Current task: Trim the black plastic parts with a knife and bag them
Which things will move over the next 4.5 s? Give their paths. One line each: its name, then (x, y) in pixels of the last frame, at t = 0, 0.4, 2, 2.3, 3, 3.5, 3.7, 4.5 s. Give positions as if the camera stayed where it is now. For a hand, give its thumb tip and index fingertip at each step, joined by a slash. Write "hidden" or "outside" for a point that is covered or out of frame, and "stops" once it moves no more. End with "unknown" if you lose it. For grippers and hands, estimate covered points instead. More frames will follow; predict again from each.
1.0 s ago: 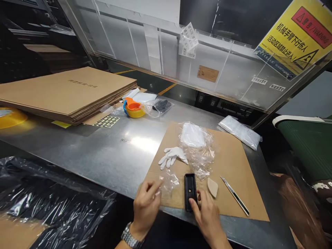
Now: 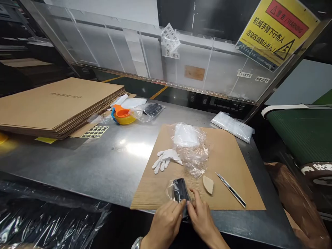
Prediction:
black plastic housing: (182, 196) (200, 212) hidden hidden hidden hidden hidden hidden
small clear plastic bag: (178, 193) (199, 211) hidden hidden hidden hidden hidden hidden
black plastic housing: hidden hidden outside outside (195, 183) (192, 205) (191, 212) (184, 197)
beige wedge sponge: (208, 184) (208, 184) hidden hidden (210, 183) (195, 212) (203, 203) (208, 208)
left hand: (179, 208)/(186, 202) (195, 198)/(201, 195) unknown
right hand: (188, 203)/(188, 190) (209, 206)/(204, 211) outside outside (207, 192)/(206, 181) (201, 228)/(196, 201) (202, 220)/(196, 198) (211, 219)/(206, 201)

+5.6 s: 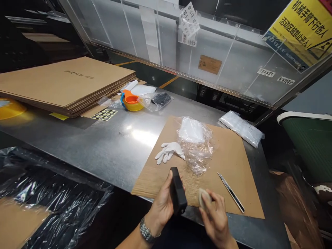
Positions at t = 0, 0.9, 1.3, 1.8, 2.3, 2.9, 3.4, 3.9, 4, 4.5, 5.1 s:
black plastic housing: (178, 191) (195, 232) (197, 230) (177, 190) (172, 188) (171, 188) (169, 188) (160, 190) (158, 191) (155, 195) (167, 193)
beige wedge sponge: (204, 199) (213, 182) stops
utility knife: (231, 193) (231, 193) (231, 193) (230, 191) (189, 235) (186, 235) (184, 236) (184, 229) (182, 229) (180, 231) (200, 217)
left hand: (176, 174)/(181, 176) (203, 231)/(207, 230) (202, 214)/(206, 219) (168, 171)/(181, 166) (159, 169)/(174, 162) (157, 172)/(172, 163) (154, 176)/(169, 164) (138, 190)/(156, 169) (136, 192)/(154, 170) (127, 204)/(150, 174) (153, 175)/(169, 169)
right hand: (206, 207)/(203, 193) (206, 219)/(206, 221) (209, 206)/(209, 212) (228, 189)/(229, 192) (184, 232)/outside (181, 229)/outside (178, 227)/outside (185, 230)/(181, 214) (184, 230)/(180, 217) (187, 229)/(182, 218) (200, 218)/(194, 217)

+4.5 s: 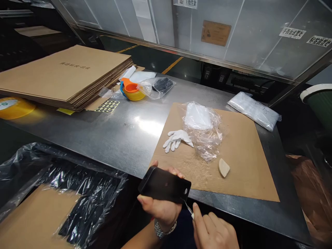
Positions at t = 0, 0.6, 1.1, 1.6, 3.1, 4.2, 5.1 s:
black plastic housing: (165, 185) (177, 181) (181, 182) (182, 183) hidden (192, 185) (204, 217)
utility knife: (193, 217) (215, 204) (222, 216) (226, 218) (219, 226) (247, 187) (247, 187)
left hand: (135, 196)/(158, 164) (161, 164)/(178, 157) (166, 163)/(181, 154) (167, 163)/(182, 156) unknown
right hand: (201, 215)/(195, 204) (214, 206)/(208, 204) (210, 213)/(206, 198) (211, 211)/(208, 198) (204, 206)/(204, 228) (205, 220)/(200, 217) (207, 192)/(206, 188)

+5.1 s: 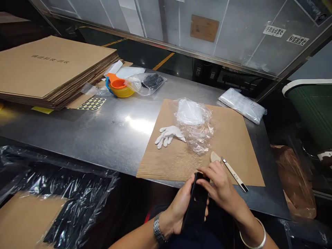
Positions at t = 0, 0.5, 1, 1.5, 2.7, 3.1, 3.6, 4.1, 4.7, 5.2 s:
black plastic housing: (196, 203) (194, 197) (194, 194) (191, 191) (193, 194) (196, 174) (191, 193) (192, 199) stops
utility knife: (235, 174) (235, 174) (235, 174) (235, 174) (230, 178) (220, 187) (219, 199) (208, 196) stops
left hand: (193, 175)/(208, 202) (190, 172)/(204, 186) (190, 170)/(205, 183) (190, 167)/(203, 184) (198, 174)/(206, 187) (172, 167)/(193, 167) (189, 188)/(188, 179) (193, 200)/(190, 186) (195, 200)/(192, 187) (195, 200)/(193, 187)
right hand: (198, 181)/(197, 178) (200, 192)/(202, 170) (200, 189)/(201, 169) (206, 199)/(203, 172) (223, 173)/(221, 169) (208, 184)/(210, 181) (219, 202)/(208, 193) (206, 199)/(203, 197) stops

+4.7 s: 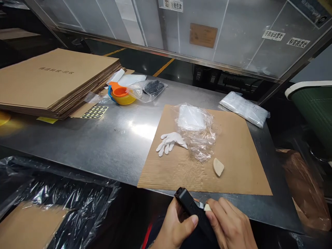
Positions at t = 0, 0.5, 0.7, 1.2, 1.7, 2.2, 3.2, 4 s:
left hand: (198, 217)/(195, 200) (198, 217)/(195, 201) (198, 218)/(195, 201) (197, 218)/(194, 201) (196, 217)/(193, 200) (197, 218)/(195, 200) (199, 223)/(198, 203) (198, 221)/(200, 207)

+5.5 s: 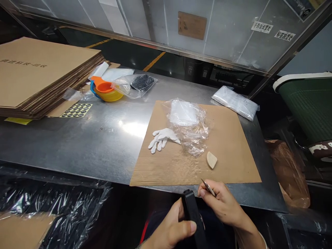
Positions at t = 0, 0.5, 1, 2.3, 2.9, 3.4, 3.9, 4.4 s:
black plastic housing: (194, 221) (195, 221) (195, 218) (211, 197) (208, 196) (207, 196) stops
utility knife: (213, 192) (215, 196) (217, 179) (232, 171) stops
left hand: (195, 226)/(202, 200) (198, 228)/(204, 207) (197, 221)/(198, 210) (201, 219)/(207, 214) (203, 227)/(202, 214) (204, 227)/(199, 213) (205, 230)/(200, 212) (204, 227)/(199, 210)
right hand: (199, 190)/(204, 202) (197, 201)/(191, 196) (206, 175)/(205, 180) (215, 170)/(207, 163) (210, 170)/(202, 164) (207, 171)/(202, 165) stops

